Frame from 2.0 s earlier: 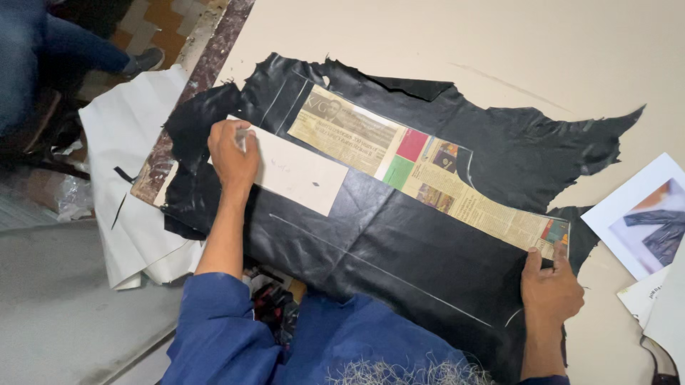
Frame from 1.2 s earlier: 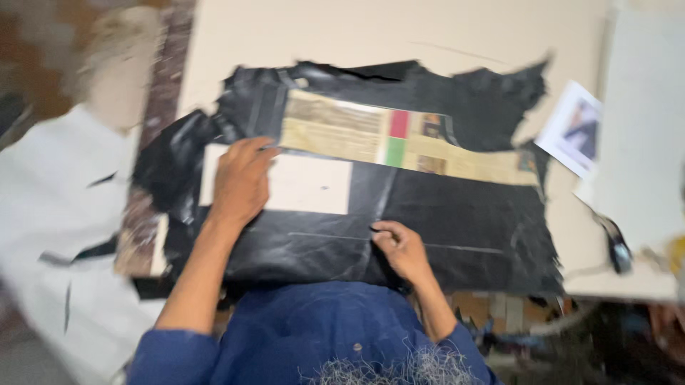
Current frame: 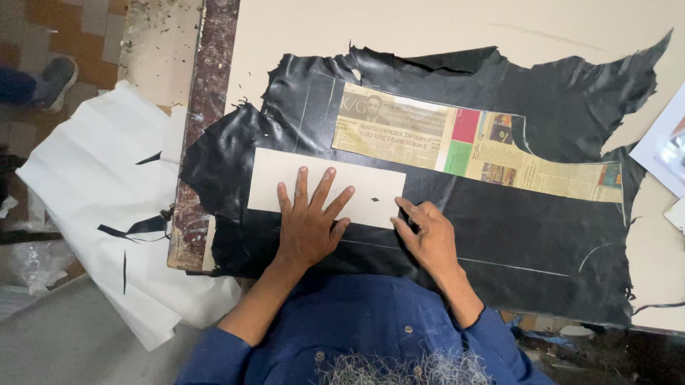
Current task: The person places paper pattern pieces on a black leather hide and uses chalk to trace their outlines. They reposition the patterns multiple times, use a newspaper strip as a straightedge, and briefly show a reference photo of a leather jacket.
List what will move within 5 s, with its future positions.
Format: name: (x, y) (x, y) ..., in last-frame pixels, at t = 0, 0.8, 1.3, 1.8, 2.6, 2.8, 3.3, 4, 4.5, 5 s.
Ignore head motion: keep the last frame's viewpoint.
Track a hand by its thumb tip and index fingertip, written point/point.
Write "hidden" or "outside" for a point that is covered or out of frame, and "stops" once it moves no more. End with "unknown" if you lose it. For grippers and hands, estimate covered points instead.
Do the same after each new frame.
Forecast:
white rectangular card template: (326, 188) (331, 192) (331, 192) (331, 192) (331, 192) (334, 197) (339, 215) (319, 224) stops
newspaper pattern piece: (479, 150) (479, 150) (479, 150) (479, 150) (479, 150) (479, 150) (479, 150) (479, 150) (476, 152) (489, 160)
small white chalk piece: hidden (425, 200) (326, 164) (317, 154) (487, 212) (497, 222) (498, 223) (477, 225) (470, 168) hidden
left hand: (348, 220)/(352, 188) (346, 224)/(350, 190) (348, 225)/(346, 196) (350, 222)/(347, 194) (360, 224)/(363, 193) (360, 228)/(365, 195) (341, 189)/(341, 173) (323, 137)/(307, 141) (338, 144)/(309, 132) (461, 231)/(457, 226)
right hand: (394, 220)/(398, 198) (426, 203)/(422, 185) (329, 167)/(327, 156) (325, 164)/(320, 156) (490, 215)/(495, 210) (498, 222)/(503, 221) (500, 222)/(503, 222) (476, 224)/(483, 223) (467, 168)/(470, 166) (453, 176)/(468, 164)

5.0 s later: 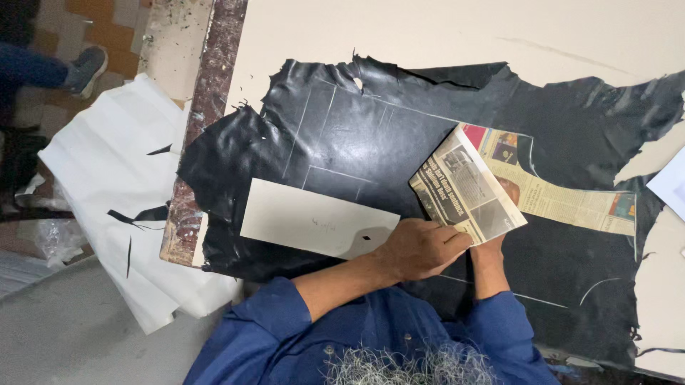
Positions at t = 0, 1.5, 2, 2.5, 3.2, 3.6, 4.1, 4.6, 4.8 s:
small white chalk piece: hidden (535, 203) (591, 230) (588, 233) (592, 233) (593, 234) (574, 224) (588, 229) (594, 227)
left hand: (463, 248)/(459, 243) (386, 182)/(391, 154) (390, 185)/(393, 158) (389, 181)/(391, 153) (391, 180)/(392, 153) (393, 182)/(396, 154) (381, 180)/(381, 149) (387, 182)/(392, 156) (386, 183)/(392, 158)
right hand: (461, 189)/(477, 178) (534, 204)/(540, 198) (589, 229)/(606, 217) (586, 234)/(597, 222) (590, 236)/(612, 221) (590, 236)/(609, 220) (571, 221)/(580, 216) (582, 229)/(603, 220) (589, 228)/(620, 218)

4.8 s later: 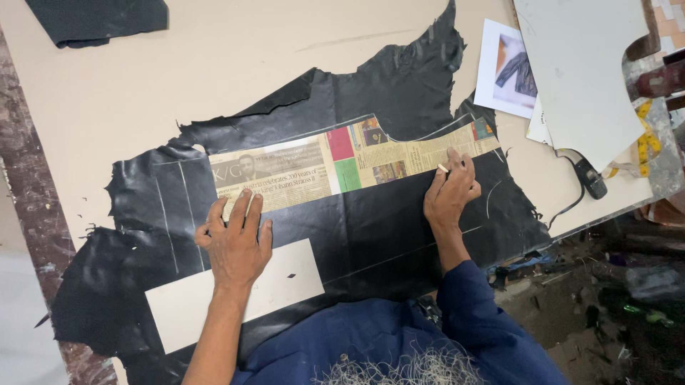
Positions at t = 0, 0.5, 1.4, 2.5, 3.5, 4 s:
newspaper pattern piece: (364, 156) (365, 154) (330, 176) (321, 178) (294, 201) (294, 201)
small white chalk piece: (443, 168) (435, 170) (423, 174) (423, 172) (391, 172) (246, 221)
left hand: (267, 225)/(258, 200) (266, 224)/(259, 200) (312, 221)/(291, 184) (285, 201)/(265, 173) (225, 205)/(255, 186) (225, 195)/(253, 181)
right hand: (441, 171)/(454, 152) (434, 171)/(436, 162) (420, 178)/(426, 169) (420, 175)/(426, 161) (390, 174)/(395, 169) (251, 221)/(244, 217)

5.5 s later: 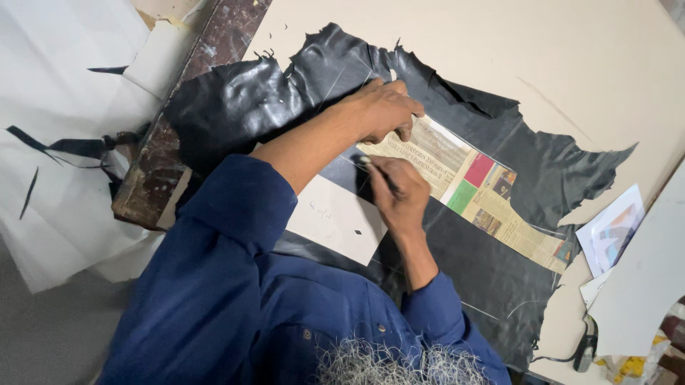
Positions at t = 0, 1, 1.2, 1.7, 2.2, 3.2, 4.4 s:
small white chalk piece: (364, 159) (369, 158) (351, 154) (371, 162) (409, 122) (391, 138) (352, 221)
left hand: (375, 132)/(404, 138) (251, 141)/(244, 129) (225, 147)/(205, 126) (231, 149)/(207, 125) (233, 147)/(210, 129) (232, 147)/(208, 128) (242, 146)/(222, 121)
right hand: (373, 166)/(376, 157) (375, 161)/(376, 155) (355, 157)/(357, 151) (376, 166)/(376, 159) (414, 122)/(413, 119) (396, 136)/(395, 135) (357, 226)/(355, 216)

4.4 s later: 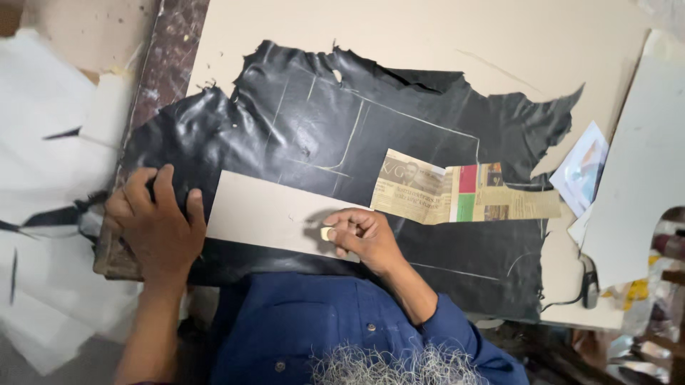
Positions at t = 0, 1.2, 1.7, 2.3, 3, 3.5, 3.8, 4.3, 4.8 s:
white rectangular card template: (289, 216) (289, 216) (289, 216) (275, 220) (591, 189) (417, 247) (287, 184) (264, 142) (75, 81)
newspaper pattern piece: (476, 195) (542, 148) (620, 90) (574, 152) stops
small white chalk piece: (326, 233) hidden hidden hidden hidden hidden (441, 263) hidden hidden
left hand: (196, 196)/(168, 178) (371, 280)/(369, 269) (340, 250)/(320, 233) (339, 233)/(313, 212) (390, 286)/(400, 274) (413, 252)/(385, 219) (279, 181)/(244, 156) (253, 138)/(231, 106) (43, 84)/(28, 50)
right hand: (333, 237)/(329, 227) (615, 156)/(621, 149) (623, 170)/(622, 165) (521, 233)/(519, 230) (550, 226)/(555, 215) (424, 275)/(415, 259) (445, 256)/(439, 245) (438, 252)/(441, 248) (442, 254)/(446, 253)

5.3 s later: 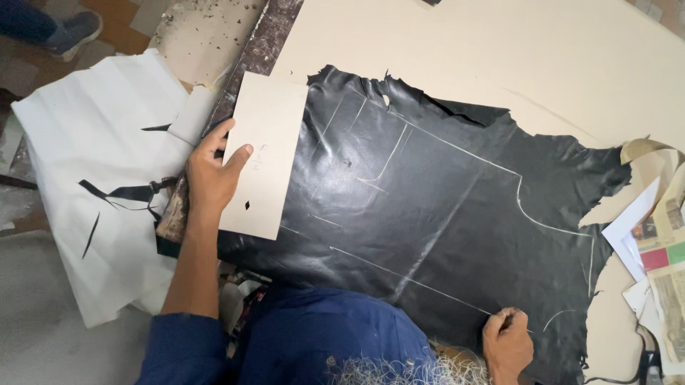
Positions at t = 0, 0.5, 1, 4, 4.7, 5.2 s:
white rectangular card template: (260, 155) (262, 147) (264, 135) stops
white and yellow measuring tape: hidden hidden hidden hidden (637, 277) (602, 272)
left hand: (248, 149)/(233, 121) (250, 149)/(236, 129) (248, 148)/(234, 130) (451, 289)/(453, 281) (421, 276)/(420, 266) (437, 278)/(437, 269)
right hand: (500, 312)/(504, 312) (383, 184)/(354, 158) (375, 174)/(344, 154) unknown

